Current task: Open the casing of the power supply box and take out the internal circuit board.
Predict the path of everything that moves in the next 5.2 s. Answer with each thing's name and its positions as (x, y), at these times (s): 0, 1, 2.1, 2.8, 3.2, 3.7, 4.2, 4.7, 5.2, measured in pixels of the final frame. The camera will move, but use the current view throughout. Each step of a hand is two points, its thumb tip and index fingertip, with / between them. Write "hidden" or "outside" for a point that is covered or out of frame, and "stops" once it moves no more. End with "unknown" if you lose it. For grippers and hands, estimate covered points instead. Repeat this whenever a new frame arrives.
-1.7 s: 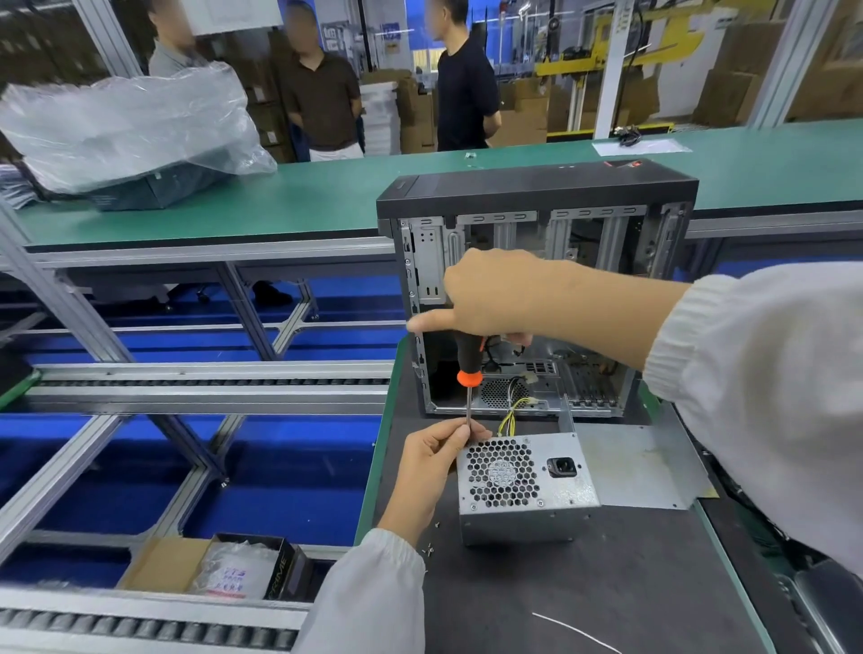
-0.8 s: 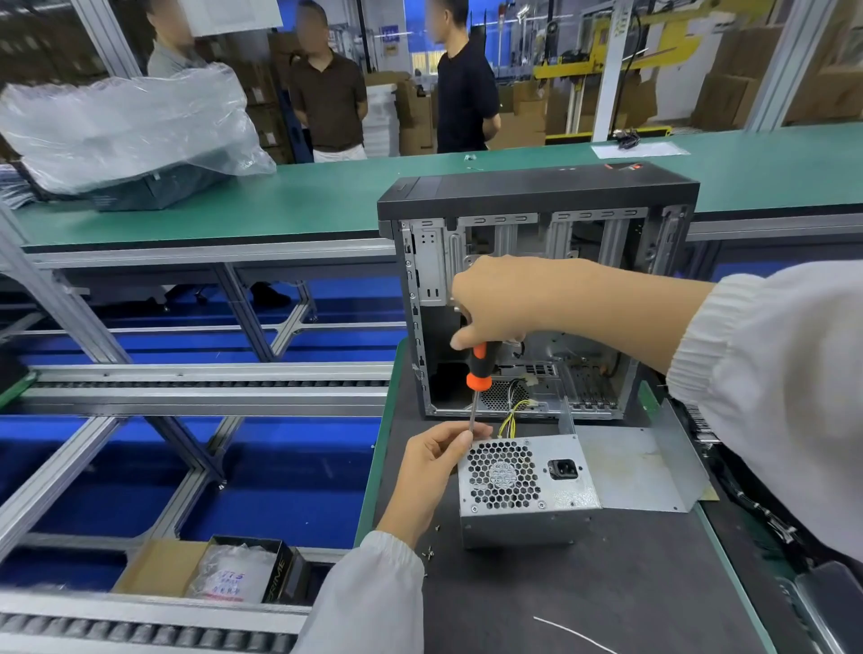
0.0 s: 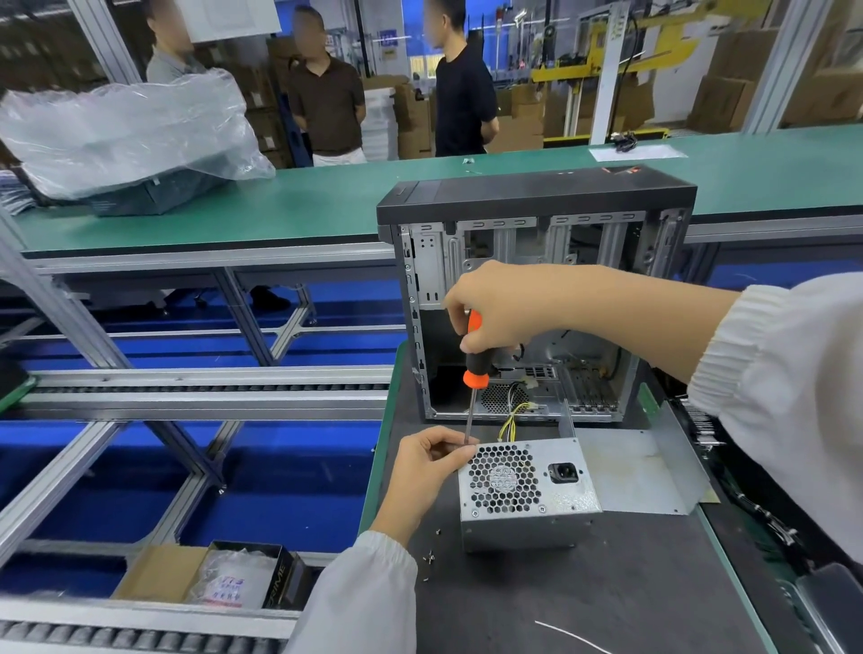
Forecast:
orange and black screwdriver: (476, 378) (549, 380) (543, 383) (542, 386) (545, 378) stops
left hand: (474, 451)/(475, 444) (503, 425)/(521, 439) (532, 435)/(540, 428) (530, 420)/(538, 414) (528, 419)/(544, 413) (528, 423)/(544, 423) (530, 414)/(545, 412) stops
right hand: (462, 339)/(465, 334) (535, 339)/(548, 346) (546, 365)/(528, 359) (524, 324)/(559, 329) (532, 349)/(545, 337) (498, 328)/(551, 322) (533, 343)/(517, 330) (510, 326)/(548, 327) (495, 333)/(566, 326)

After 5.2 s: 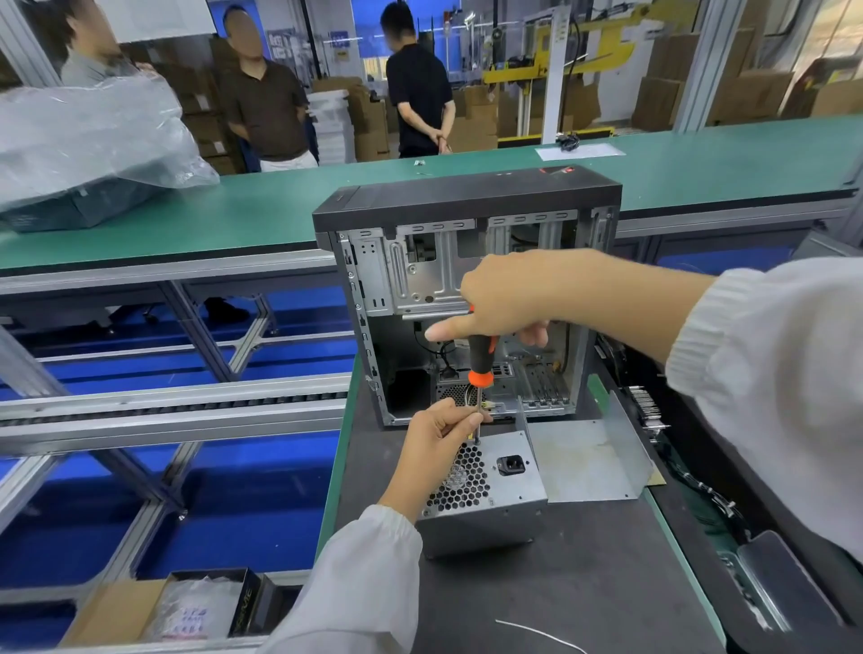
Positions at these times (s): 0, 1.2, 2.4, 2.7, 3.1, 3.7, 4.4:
orange and black screwdriver: (480, 378) (479, 375) (483, 369) (485, 369) (489, 369) (489, 356) (464, 378)
left hand: (478, 413)/(493, 411) (480, 414)/(494, 417) (482, 436)/(486, 427) (483, 442)/(483, 433) (484, 438)/(482, 432) (472, 423)/(470, 426) (409, 445)/(413, 436)
right hand: (433, 337)/(504, 326) (446, 356)/(468, 326) (481, 325)/(473, 325) (480, 324)/(471, 324) (482, 323)/(475, 324) (481, 307)/(478, 306) (454, 327)/(460, 329)

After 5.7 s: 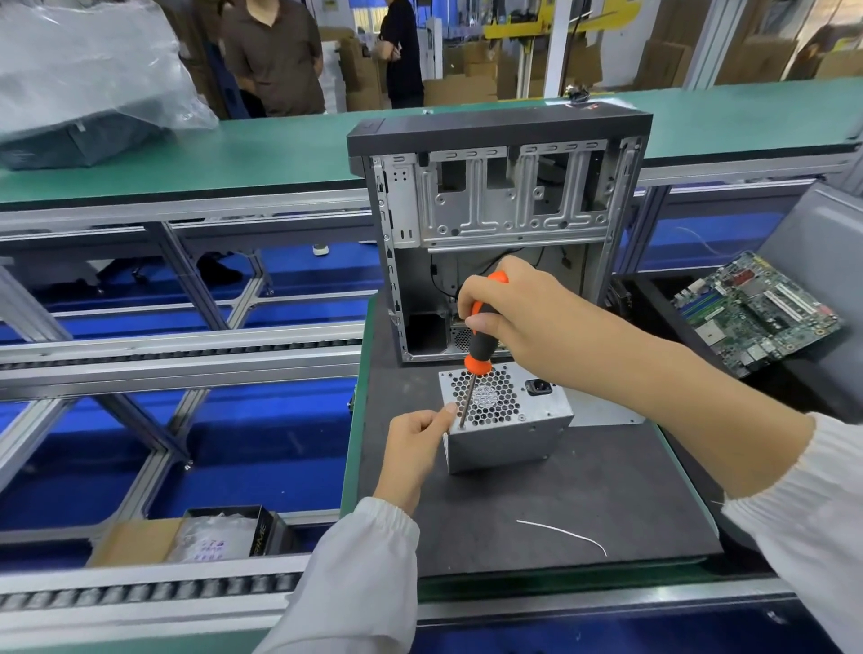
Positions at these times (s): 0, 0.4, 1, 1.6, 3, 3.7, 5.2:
orange and black screwdriver: (477, 363) (479, 363) (460, 366) (468, 360) (463, 372) (465, 366) (477, 367)
left hand: (455, 404)/(421, 438) (453, 404)/(420, 436) (451, 404)/(418, 438) (454, 402)/(420, 436) (452, 404)/(424, 441) (455, 407)/(419, 435) (454, 406)/(446, 430)
right hand: (465, 315)/(465, 315) (462, 315)/(466, 315) (421, 303)/(437, 288) (400, 282)/(478, 293) (413, 316)/(466, 318) (405, 328)/(481, 323) (444, 324)/(470, 303)

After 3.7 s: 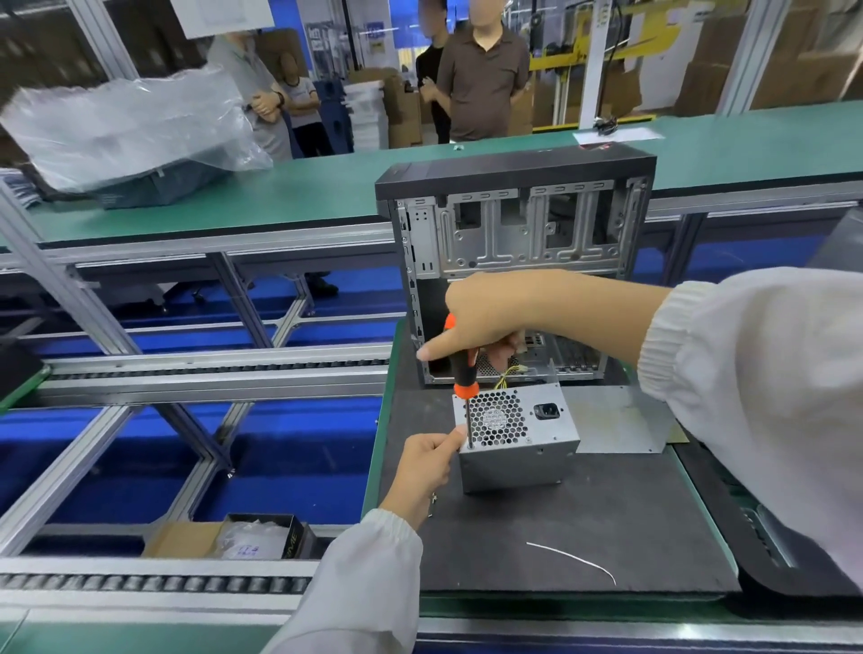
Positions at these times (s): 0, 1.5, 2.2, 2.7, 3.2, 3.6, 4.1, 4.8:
orange and black screwdriver: (465, 388) (478, 389) (484, 387) (479, 388) (474, 389) (477, 386) (473, 389) hidden
left hand: (466, 427)/(431, 451) (466, 426)/(457, 448) (467, 425)/(444, 451) (467, 426)/(447, 456) (473, 425)/(468, 447) (472, 424)/(469, 443) (471, 424)/(470, 449) (471, 425)/(464, 451)
right hand: (413, 354)/(481, 350) (449, 350)/(472, 332) (466, 345)/(497, 338) unknown

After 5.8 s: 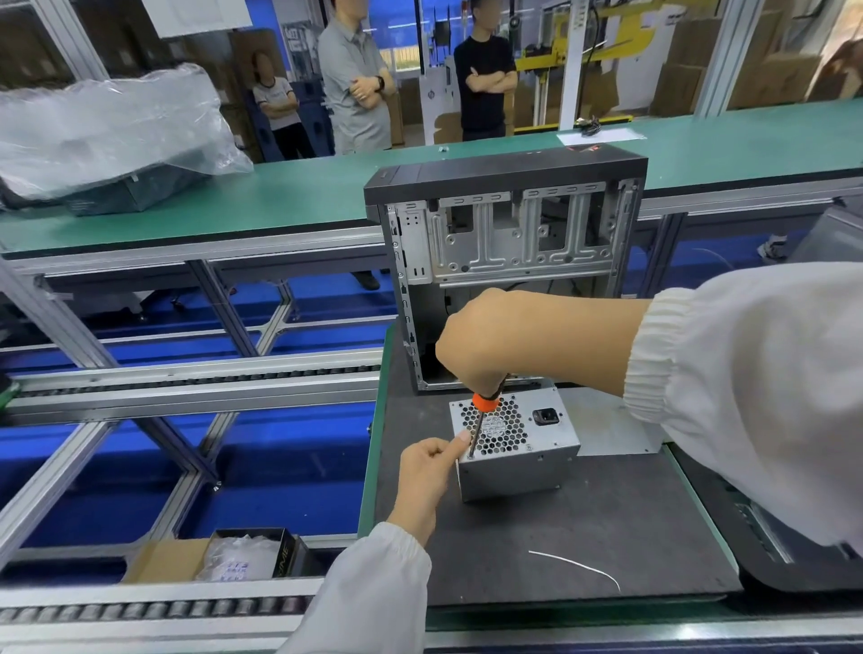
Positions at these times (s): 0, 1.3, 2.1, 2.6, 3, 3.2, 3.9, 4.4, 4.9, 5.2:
orange and black screwdriver: (485, 402) (530, 387) (561, 389) (557, 388) (559, 389) (558, 392) (546, 388) (545, 391) (537, 390) (550, 393)
left hand: (469, 429)/(453, 461) (449, 407)/(446, 426) (519, 435)/(519, 435) (522, 440)/(524, 437) (522, 440)/(528, 439) (522, 441)/(531, 441) (526, 428)/(540, 424) (544, 426)/(551, 430) (543, 424)/(554, 423) (552, 427)/(556, 429)
right hand: (489, 369)/(481, 354) (544, 364)/(523, 345) (574, 371)/(552, 342) (573, 365)/(550, 341) (567, 371)/(545, 345) (568, 373)/(551, 352) (546, 367)/(552, 349) (513, 387)/(548, 344) (529, 354)/(518, 341) (498, 354)/(571, 341)

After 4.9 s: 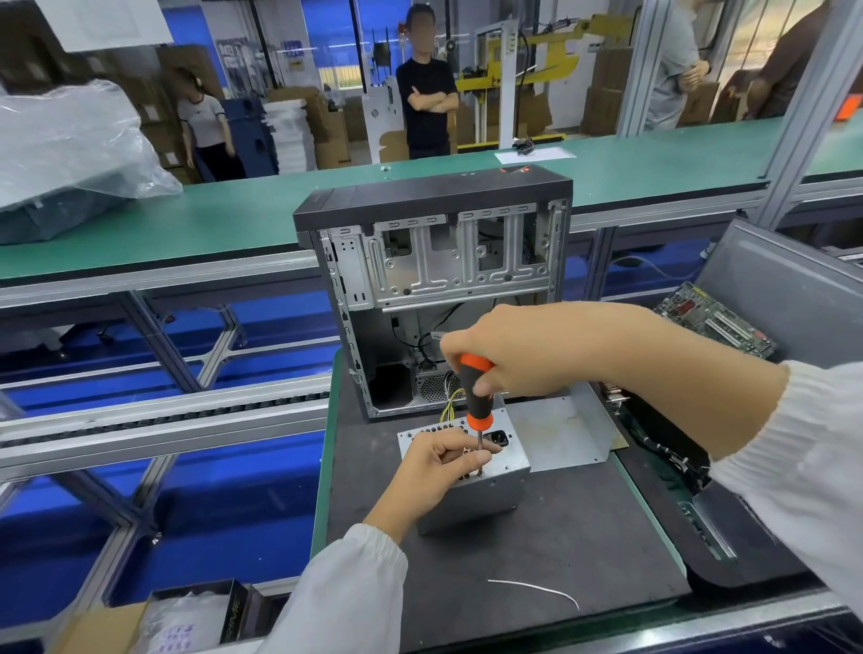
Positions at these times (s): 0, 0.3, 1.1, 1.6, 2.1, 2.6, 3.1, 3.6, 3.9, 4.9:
orange and black screwdriver: (479, 419) (490, 423) (495, 429) (493, 427) (490, 421) (498, 414) (494, 415) (492, 406) (477, 381) (419, 398)
left hand: (491, 450)/(501, 448) (500, 452)/(503, 455) (499, 453)/(501, 453) (495, 453)/(501, 451) (493, 450)/(502, 447) (492, 471)/(492, 457) (487, 470)/(478, 469) (490, 466)/(476, 466) (462, 437)/(451, 442) (367, 463)/(354, 475)
right hand: (469, 383)/(457, 370) (436, 388)/(509, 367) (446, 374)/(508, 360) (447, 414)/(487, 366) (500, 390)/(467, 382) (479, 376)/(497, 357) (444, 394)/(505, 365) (493, 371)/(478, 359) (475, 344)/(473, 333) (430, 370)/(450, 376)

